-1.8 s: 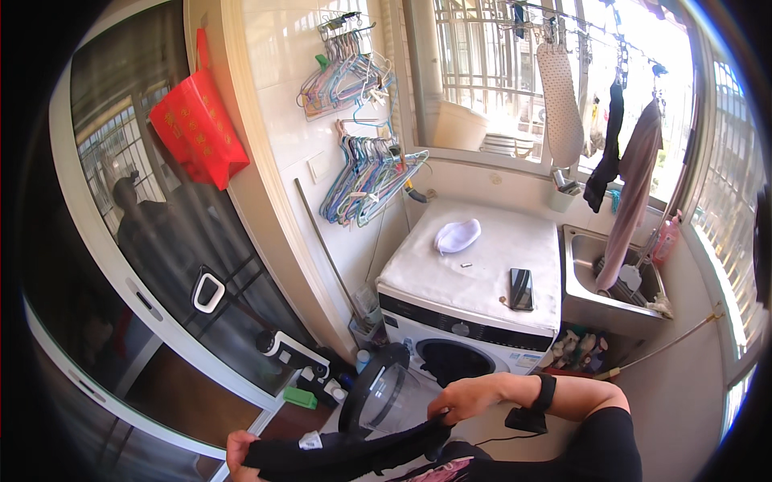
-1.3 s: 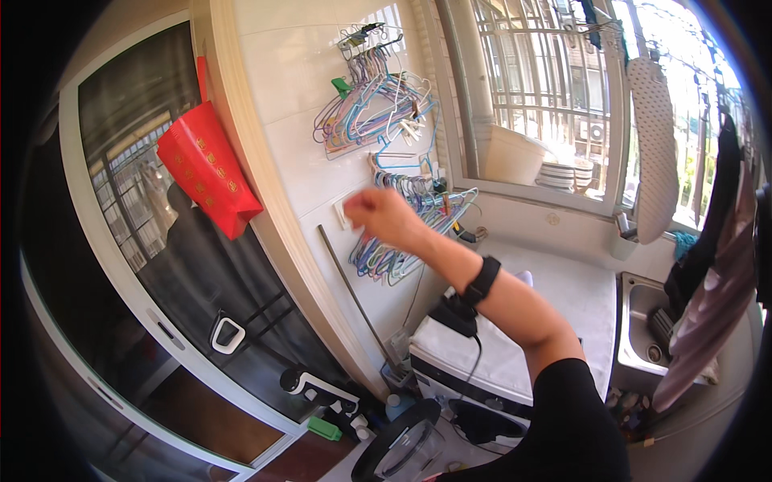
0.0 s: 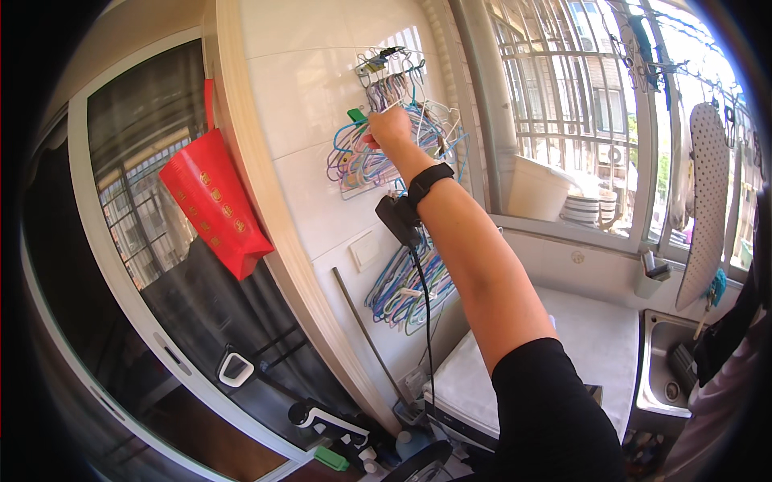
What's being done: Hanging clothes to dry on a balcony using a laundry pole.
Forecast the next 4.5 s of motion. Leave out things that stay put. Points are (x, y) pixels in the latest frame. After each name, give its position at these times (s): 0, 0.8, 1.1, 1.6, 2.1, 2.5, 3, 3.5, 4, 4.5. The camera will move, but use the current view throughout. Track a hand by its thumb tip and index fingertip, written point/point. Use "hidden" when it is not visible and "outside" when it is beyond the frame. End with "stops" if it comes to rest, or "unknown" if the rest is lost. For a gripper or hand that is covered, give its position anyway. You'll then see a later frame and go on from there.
right hand: (371, 115)/(370, 123) (384, 124)/(393, 129) (382, 115)/(391, 119) (383, 114)/(397, 118) (377, 129)/(385, 138) (373, 146)/(378, 157) (376, 146)/(384, 154) (378, 163)/(380, 173) (370, 164)/(381, 164) (376, 143)/(379, 146)

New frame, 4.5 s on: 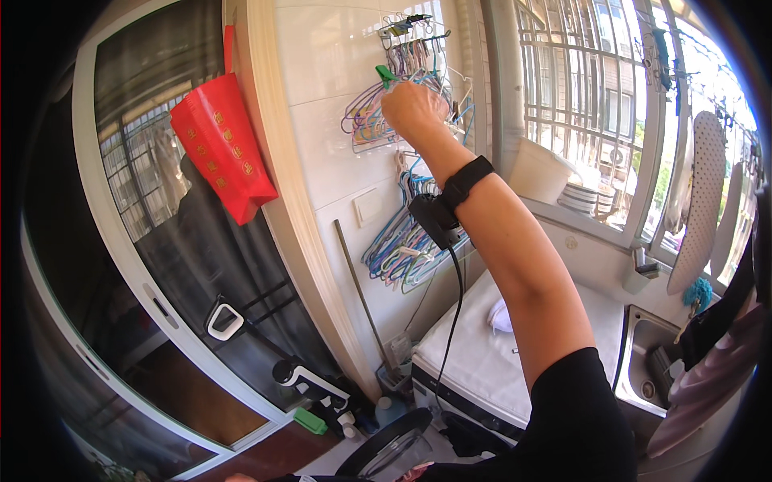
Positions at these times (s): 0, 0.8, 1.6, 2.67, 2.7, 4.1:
black shorts: (316, 478) outside outside outside outside (350, 475)
left hand: outside/(250, 481) outside outside outside outside outside/(264, 479)
right hand: (396, 100)/(398, 103) (412, 97)/(418, 100) (411, 121)/(418, 118) (372, 217)/(371, 201) (376, 237)/(375, 223) (472, 214)/(468, 219)

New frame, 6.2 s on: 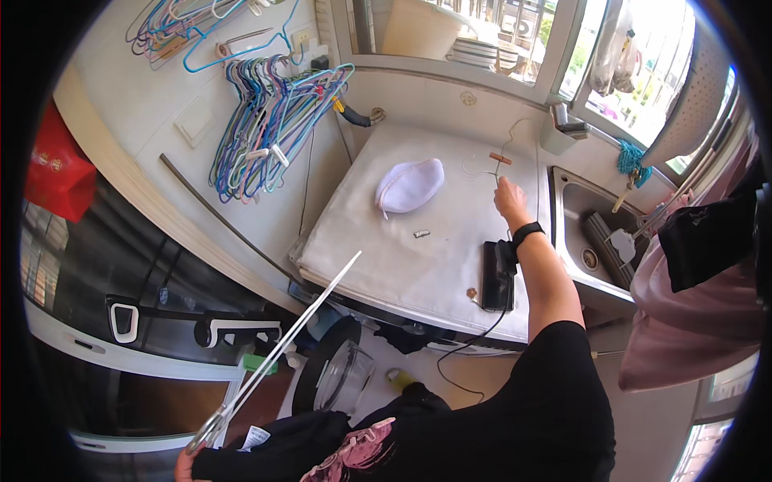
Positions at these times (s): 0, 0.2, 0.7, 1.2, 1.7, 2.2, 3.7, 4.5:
black shorts: (277, 448) (280, 453) outside outside outside outside outside outside
white hanger with metal hook: (271, 355) (270, 350) (332, 464) outside (494, 480) (516, 480) outside outside
pale green wire hanger with clothespin: (507, 175) (507, 186) (512, 208) stops
left hand: (208, 475)/(201, 441) (204, 470)/(198, 439) (236, 479)/(228, 460) outside/(241, 475) (314, 476)/(307, 443) outside/(387, 470) outside outside
right hand: (498, 186)/(501, 184) (482, 195)/(494, 185) (355, 481)/(322, 454) outside/(462, 469) (541, 472)/(527, 463) (534, 473)/(521, 462) (502, 397)/(483, 396) (551, 426)/(536, 422)

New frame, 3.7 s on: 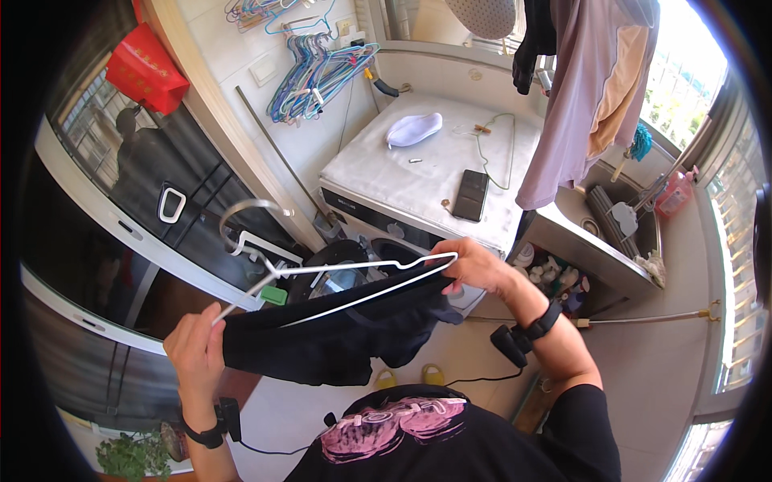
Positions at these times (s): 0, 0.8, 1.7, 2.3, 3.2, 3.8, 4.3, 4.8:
black shorts: (338, 337) (317, 332) (318, 320) (339, 298) (340, 336) (331, 346) (310, 332) (327, 332)
white hanger with metal hook: (320, 287) (309, 297) (292, 267) (332, 238) (324, 294) (335, 302) (335, 289) (330, 301)
left hand: (218, 316)/(214, 306) (220, 329)/(215, 313) (281, 320)/(254, 306) (364, 352)/(359, 340) (375, 364)/(391, 346) (349, 387)/(349, 387) (318, 365)/(321, 358) (306, 353)/(309, 337)
right hand: (446, 270)/(429, 265) (462, 256)/(447, 247) (338, 253)/(344, 251) (381, 229)/(382, 236) (363, 290)/(366, 297) (377, 296)/(376, 301) (374, 287)/(373, 293) (371, 304)/(372, 308)

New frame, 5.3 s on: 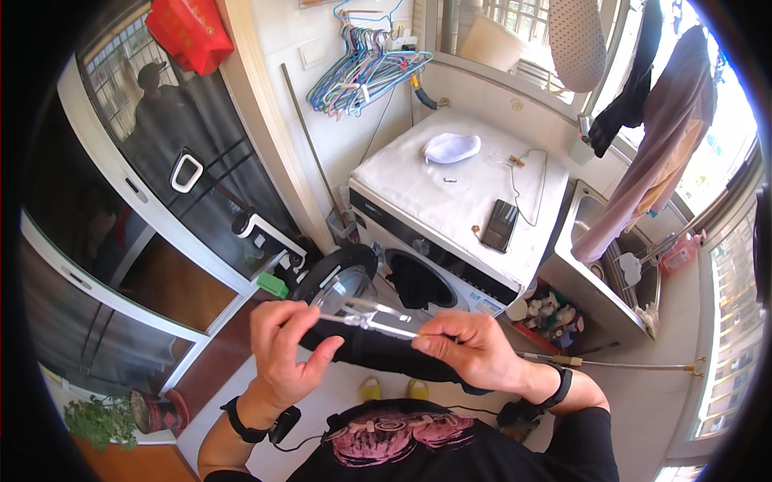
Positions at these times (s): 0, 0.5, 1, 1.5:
black shorts: (380, 351) (315, 362) (266, 320) (271, 257)
white hanger with metal hook: (368, 323) (287, 343) (185, 321) hidden
left hand: (339, 339)/(321, 312) (293, 352)/(275, 336) (174, 325)/(173, 326) (143, 313)/(147, 324)
right hand: (420, 343)/(420, 339) (332, 345)/(332, 335) (316, 161)/(315, 164) (391, 7)/(381, 16)

